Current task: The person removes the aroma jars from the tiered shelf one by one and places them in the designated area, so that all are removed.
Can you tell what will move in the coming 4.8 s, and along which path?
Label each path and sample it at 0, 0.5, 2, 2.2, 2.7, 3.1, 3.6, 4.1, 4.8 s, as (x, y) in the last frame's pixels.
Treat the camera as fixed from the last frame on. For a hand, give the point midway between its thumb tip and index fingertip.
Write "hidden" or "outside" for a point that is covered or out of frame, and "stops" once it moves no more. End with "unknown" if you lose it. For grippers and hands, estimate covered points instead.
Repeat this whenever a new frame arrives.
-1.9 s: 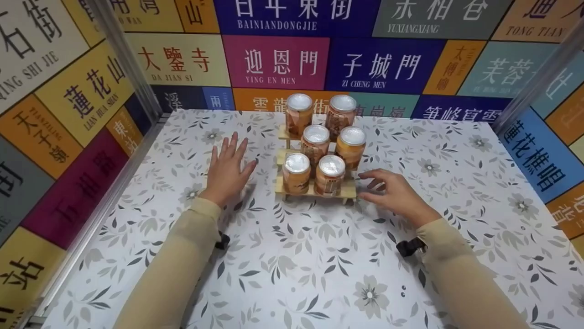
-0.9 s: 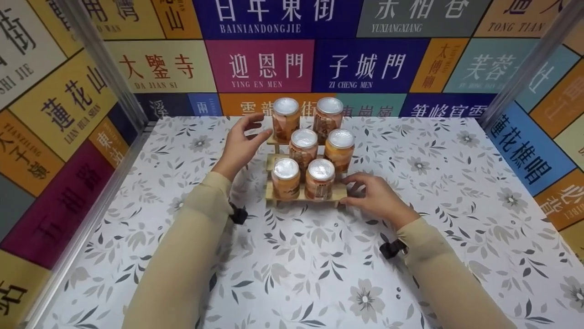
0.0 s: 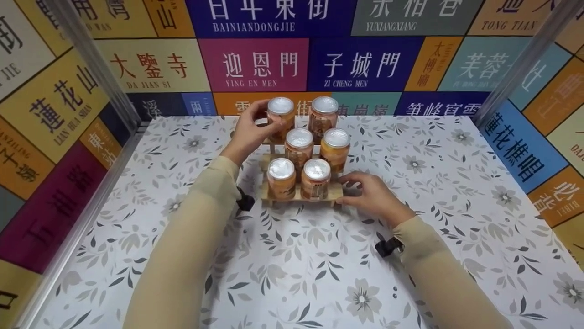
orange can-shaped aroma jar with silver lid: (280, 119) (277, 119) (238, 151) (238, 155) (238, 155) (233, 156) stops
left hand: (286, 108) (283, 109) (243, 141) (242, 143) (243, 144) (248, 122) (290, 106) (315, 100) (329, 103)

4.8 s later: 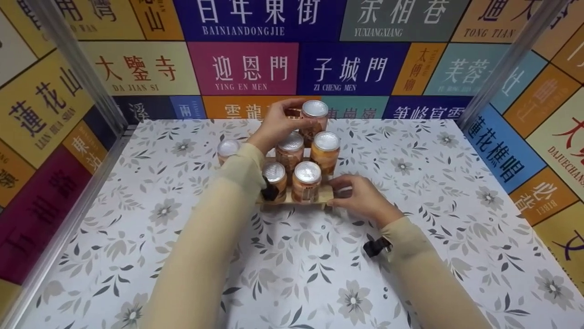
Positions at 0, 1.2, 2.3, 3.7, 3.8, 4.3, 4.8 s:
brown-orange can-shaped aroma jar with silver lid: (313, 120) (291, 115) (211, 123) (199, 158) stops
left hand: (319, 107) (296, 103) (214, 107) (203, 143) (203, 145) (202, 145) (211, 125)

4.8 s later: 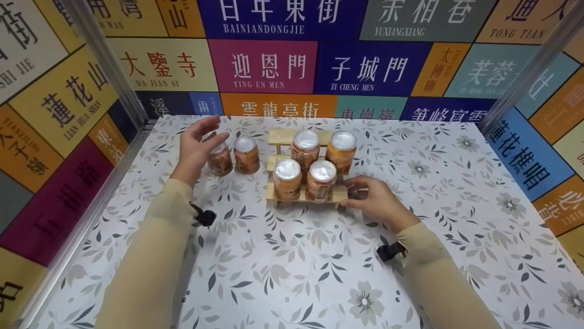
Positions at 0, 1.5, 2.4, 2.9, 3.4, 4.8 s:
brown-orange can-shaped aroma jar with silver lid: (306, 148) (306, 148) (306, 148) (306, 142) (287, 129) (182, 141)
left hand: (229, 121) (310, 137) (312, 137) (311, 128) (292, 115) (184, 126)

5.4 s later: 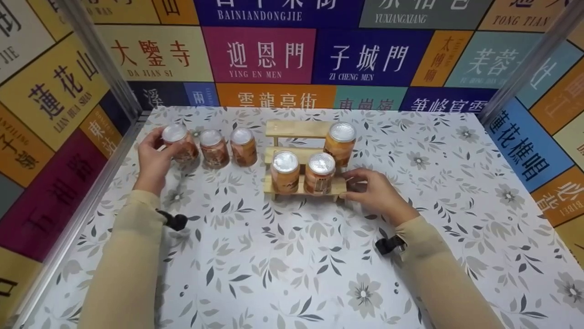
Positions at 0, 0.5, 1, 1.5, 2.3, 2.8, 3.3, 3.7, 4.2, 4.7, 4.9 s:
left hand: (183, 131) (184, 135) (187, 138) (179, 128) (220, 111) (265, 113) (298, 114) (320, 115) (336, 125) (343, 127) (345, 129)

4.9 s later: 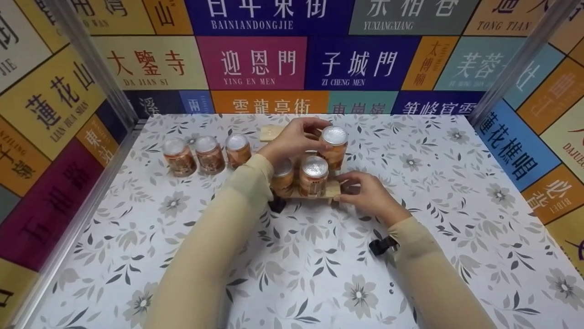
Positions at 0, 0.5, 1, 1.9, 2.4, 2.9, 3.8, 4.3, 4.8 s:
yellow-orange can-shaped aroma jar with silver lid: (333, 147) (333, 147) (330, 143) (289, 124) (253, 127) (235, 148) (234, 174) (234, 175) (228, 169)
left hand: (337, 133) (339, 133) (337, 129) (294, 109) (258, 112) (239, 133) (239, 162) (238, 160) (234, 150)

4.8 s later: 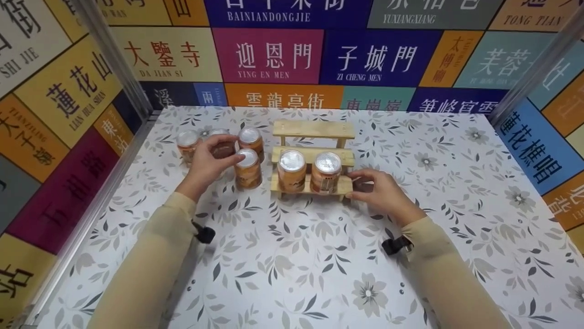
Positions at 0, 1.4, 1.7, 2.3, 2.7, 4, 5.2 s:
orange can-shaped aroma jar with silver lid: (292, 172) (292, 171) (291, 172) (276, 181) (257, 190) (208, 177) (215, 173)
left hand: (247, 143) (298, 157) (299, 157) (283, 166) (263, 176) (211, 162) (214, 151)

